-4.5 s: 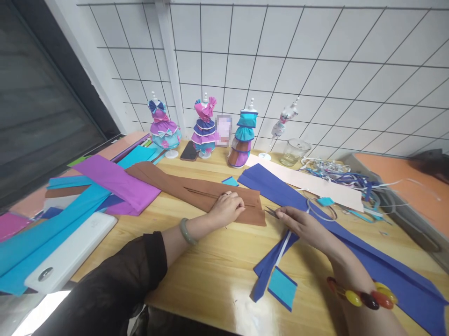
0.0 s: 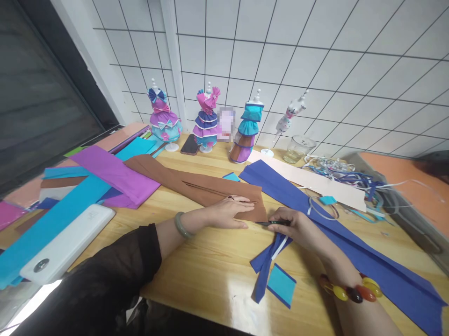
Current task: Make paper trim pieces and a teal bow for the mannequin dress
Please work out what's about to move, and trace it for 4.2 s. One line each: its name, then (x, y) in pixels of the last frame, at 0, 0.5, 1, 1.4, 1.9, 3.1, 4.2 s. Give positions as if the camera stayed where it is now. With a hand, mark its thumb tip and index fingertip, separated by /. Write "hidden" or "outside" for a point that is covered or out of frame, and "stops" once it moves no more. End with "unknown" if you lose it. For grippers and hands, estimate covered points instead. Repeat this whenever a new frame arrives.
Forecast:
small black thread snips: (273, 223) (269, 223) (268, 223) (264, 223) (261, 222) (257, 222) (268, 227)
left hand: (248, 229)/(257, 207) (248, 228)/(258, 207) (252, 228)/(258, 207) (248, 209)/(257, 204) (246, 209)/(257, 204) unknown
right hand: (268, 228)/(268, 227) (263, 227)/(265, 226) (263, 227)/(265, 227) (259, 227)/(257, 225) (256, 227)/(256, 224) (252, 225)/(249, 222) (264, 234)/(264, 229)

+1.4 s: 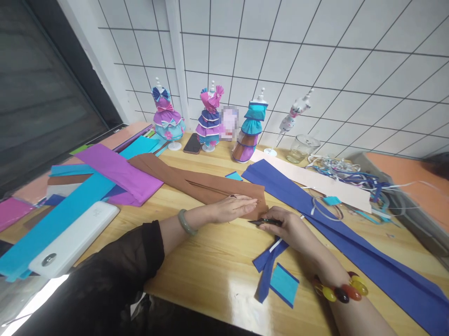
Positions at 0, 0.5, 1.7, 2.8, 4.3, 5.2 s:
small black thread snips: (267, 222) (264, 221) (260, 221) (271, 226) (271, 191) (299, 174)
long brown paper sheet: (200, 186) (200, 186) hidden (200, 186) (202, 187) (232, 182)
right hand: (262, 226)/(260, 224) (259, 226)/(259, 223) (254, 224)/(252, 221) (266, 234)/(267, 228) (263, 197)/(270, 196) (292, 183)/(296, 179)

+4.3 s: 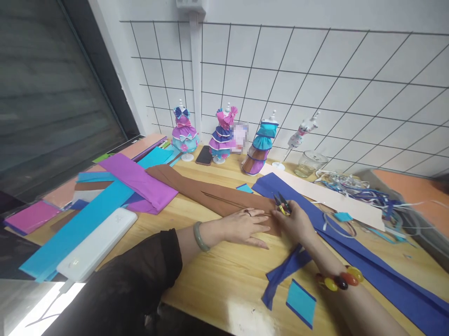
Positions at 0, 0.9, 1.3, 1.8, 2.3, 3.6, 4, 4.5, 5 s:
small black thread snips: (282, 204) (309, 188) (318, 200) (329, 224) (310, 227) (306, 239) (314, 240) (308, 237) (298, 232)
long brown paper sheet: (214, 197) (243, 194) (249, 196) (241, 197) stops
left hand: (266, 251)/(271, 230) (263, 227)/(266, 214) (253, 213)/(250, 210) (243, 218)/(247, 220) (255, 218)/(250, 217) (262, 213)/(258, 212) (263, 212)/(258, 212) (263, 212)/(258, 212) (262, 211)/(266, 204)
right hand: (274, 210)/(280, 209) (302, 197)/(306, 193) (310, 206)/(313, 199) (320, 227)/(318, 210) (305, 231)/(306, 229) (309, 246)/(303, 241) (318, 248)/(311, 242) (309, 243)/(304, 238) (299, 238)/(295, 231)

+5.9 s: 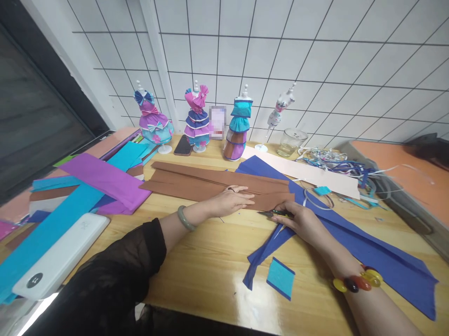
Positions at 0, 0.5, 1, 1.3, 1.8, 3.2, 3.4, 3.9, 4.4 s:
small black thread snips: (274, 214) (275, 212) (275, 214) (275, 214) (273, 215) (265, 212) stops
right hand: (273, 218)/(276, 214) (274, 217)/(276, 214) (274, 218)/(276, 215) (274, 218)/(276, 215) (272, 218)/(274, 215) (265, 217)/(268, 213) (266, 216)/(268, 213) (264, 217)/(266, 213) (263, 215)/(264, 211)

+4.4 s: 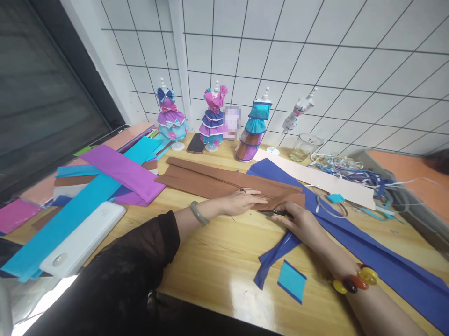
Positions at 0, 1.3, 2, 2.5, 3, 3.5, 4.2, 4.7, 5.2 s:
small black thread snips: (275, 213) (271, 213) (266, 211) (267, 213) (271, 213) (289, 208) (315, 200) (344, 197) (300, 207)
long brown paper sheet: (232, 185) (230, 185) (229, 184) (229, 185) (229, 184) (228, 183) (230, 186) (248, 188) (248, 189)
left hand: (255, 204)/(268, 205) (255, 203)/(267, 202) (256, 202)/(266, 201) (255, 197)/(264, 193) (239, 196)/(241, 188) (237, 197)/(239, 190) (239, 197)/(235, 193) (244, 197)/(245, 191) (251, 202)/(255, 190)
right hand: (274, 217)/(275, 213) (270, 216)/(272, 214) (265, 214)/(268, 213) (267, 217)/(269, 214) (269, 219)/(272, 215) unknown

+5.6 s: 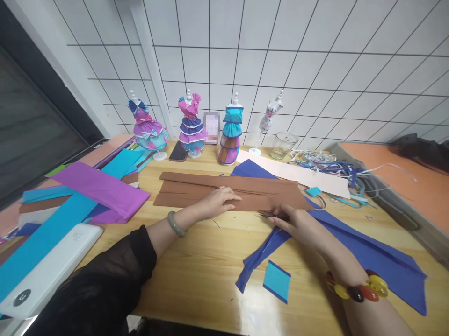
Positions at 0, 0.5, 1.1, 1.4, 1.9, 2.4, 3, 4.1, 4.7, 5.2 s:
small black thread snips: (274, 214) (281, 215) (280, 215) (272, 215) (269, 213) (266, 212) (263, 213) (259, 212) stops
right hand: (271, 218)/(275, 221) (279, 218)/(282, 221) (275, 219)/(276, 218) (268, 220)/(274, 219) (268, 218)/(267, 212) (265, 217)/(266, 211) (264, 216)/(262, 210) (258, 214)/(257, 210) (255, 215)/(254, 209) (254, 216)/(255, 211)

